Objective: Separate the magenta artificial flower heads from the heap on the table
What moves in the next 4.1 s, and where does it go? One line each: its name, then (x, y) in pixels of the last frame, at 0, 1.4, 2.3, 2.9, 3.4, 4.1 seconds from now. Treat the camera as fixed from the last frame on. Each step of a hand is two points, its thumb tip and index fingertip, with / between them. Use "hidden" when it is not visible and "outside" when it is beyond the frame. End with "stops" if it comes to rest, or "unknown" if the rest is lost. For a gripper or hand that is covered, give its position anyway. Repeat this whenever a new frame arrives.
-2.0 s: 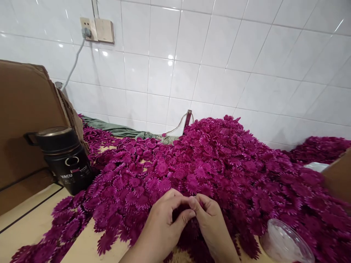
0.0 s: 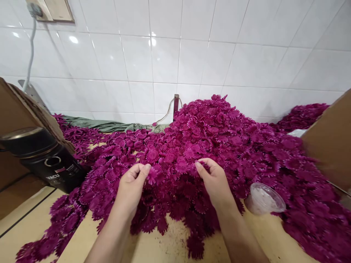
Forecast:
stack of magenta flower heads: (151, 175) (170, 174) (170, 173) (155, 177) (163, 176) (158, 184)
left hand: (155, 166)/(151, 175) (170, 166)/(166, 180) (171, 173)/(170, 181) (157, 167)/(158, 180) (165, 173)/(164, 167) (166, 179)/(164, 168)
right hand: (192, 166)/(191, 166) (169, 180)/(171, 170) (174, 172)/(181, 186) (189, 157)/(189, 158) (164, 181)/(165, 172) (188, 154)/(193, 147)

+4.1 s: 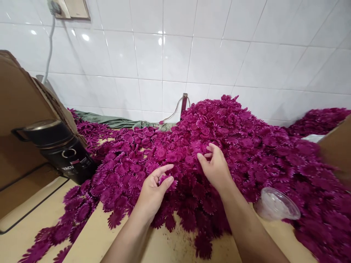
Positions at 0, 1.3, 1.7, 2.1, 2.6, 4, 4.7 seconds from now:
stack of magenta flower heads: (168, 181) (175, 172) (169, 174) (163, 172) (167, 178) (170, 173) (170, 180)
left hand: (176, 176)/(173, 165) (177, 172)/(177, 176) (173, 168)/(165, 181) (162, 168)/(158, 177) (170, 169)/(160, 183) (177, 172)/(168, 182) (172, 175)/(169, 178)
right hand: (198, 153)/(203, 147) (177, 177)/(180, 165) (170, 178)/(172, 176) (201, 150)/(203, 152) (168, 183)/(167, 181) (171, 178)/(170, 171) (197, 155)/(197, 148)

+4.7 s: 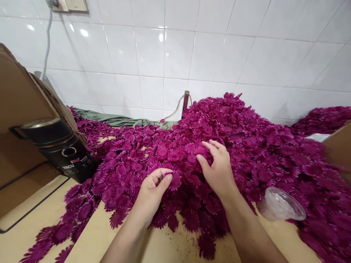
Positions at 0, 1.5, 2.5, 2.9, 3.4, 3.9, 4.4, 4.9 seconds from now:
stack of magenta flower heads: (173, 180) (167, 178) (176, 175) (148, 148) (141, 143) (179, 149) (192, 171) (176, 178)
left hand: (175, 175)/(172, 178) (167, 172)/(165, 178) (177, 165)/(169, 181) (145, 150)/(154, 145) (138, 144)/(141, 141) (175, 149)/(177, 138) (198, 176)/(196, 154) (175, 158)/(187, 154)
right hand: (200, 154)/(200, 147) (205, 155)/(207, 155) (201, 158)/(203, 160) (210, 160)/(207, 156) (210, 172)/(205, 172) (193, 150)/(185, 153) (196, 156)/(188, 174) (176, 180)/(170, 177)

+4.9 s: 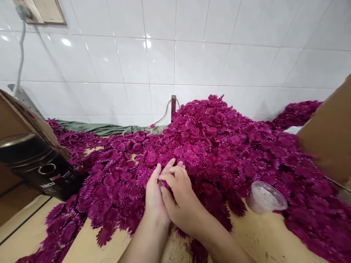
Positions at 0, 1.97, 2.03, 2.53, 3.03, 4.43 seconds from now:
left hand: (162, 163)/(175, 159) (178, 150)/(194, 145) (171, 146)/(191, 141) (161, 147)/(179, 143) (199, 154)/(182, 136) (232, 167)/(200, 140)
right hand: (163, 187)/(158, 183) (197, 149)/(184, 132) (188, 165)/(182, 140) (191, 171)/(184, 142) (215, 159)/(182, 138) (233, 163)/(194, 143)

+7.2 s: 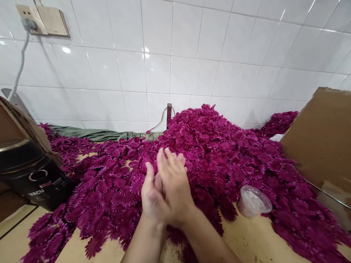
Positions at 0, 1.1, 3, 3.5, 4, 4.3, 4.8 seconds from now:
stack of magenta flower heads: hidden (171, 179) (202, 184) (266, 189) (274, 188) (252, 175) (183, 171)
left hand: (149, 163)/(173, 152) (162, 167)/(174, 163) (210, 188)/(206, 189) (254, 188)/(265, 183) (262, 201)/(259, 195) (252, 170)/(255, 184) (188, 174)/(185, 173)
right hand: (150, 186)/(159, 149) (175, 178)/(172, 175) (252, 200)/(257, 204) (265, 186)/(258, 189) (270, 186)/(264, 184) (249, 170)/(246, 176) (191, 170)/(190, 166)

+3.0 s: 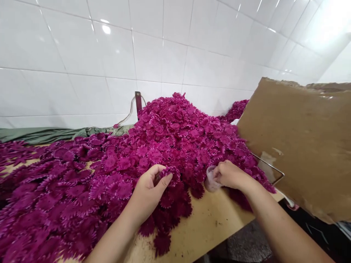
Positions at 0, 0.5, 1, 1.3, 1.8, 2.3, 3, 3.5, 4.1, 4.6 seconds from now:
stack of magenta flower heads: (168, 175) (224, 167) (230, 165) (213, 158) (148, 165) (137, 167) (121, 175) stops
magenta flower head: hidden hidden hidden hidden hidden hidden hidden (154, 130) (137, 153) (128, 158)
left hand: (175, 177)/(171, 179) (215, 168)/(223, 163) (222, 177)/(219, 173) (212, 153)/(215, 165) (153, 167)/(151, 166) (135, 167)/(135, 175) (129, 170)/(132, 169) (131, 170)/(132, 166) (123, 167)/(128, 170) (123, 166)/(129, 172)
right hand: (215, 178)/(218, 181) (222, 165)/(218, 168) (226, 164)/(223, 163) (211, 154)/(209, 159) (158, 162)/(157, 158) (137, 171)/(137, 170) (142, 136)/(150, 142) (147, 134)/(150, 129) (135, 153)/(136, 157) (123, 163)/(124, 168)

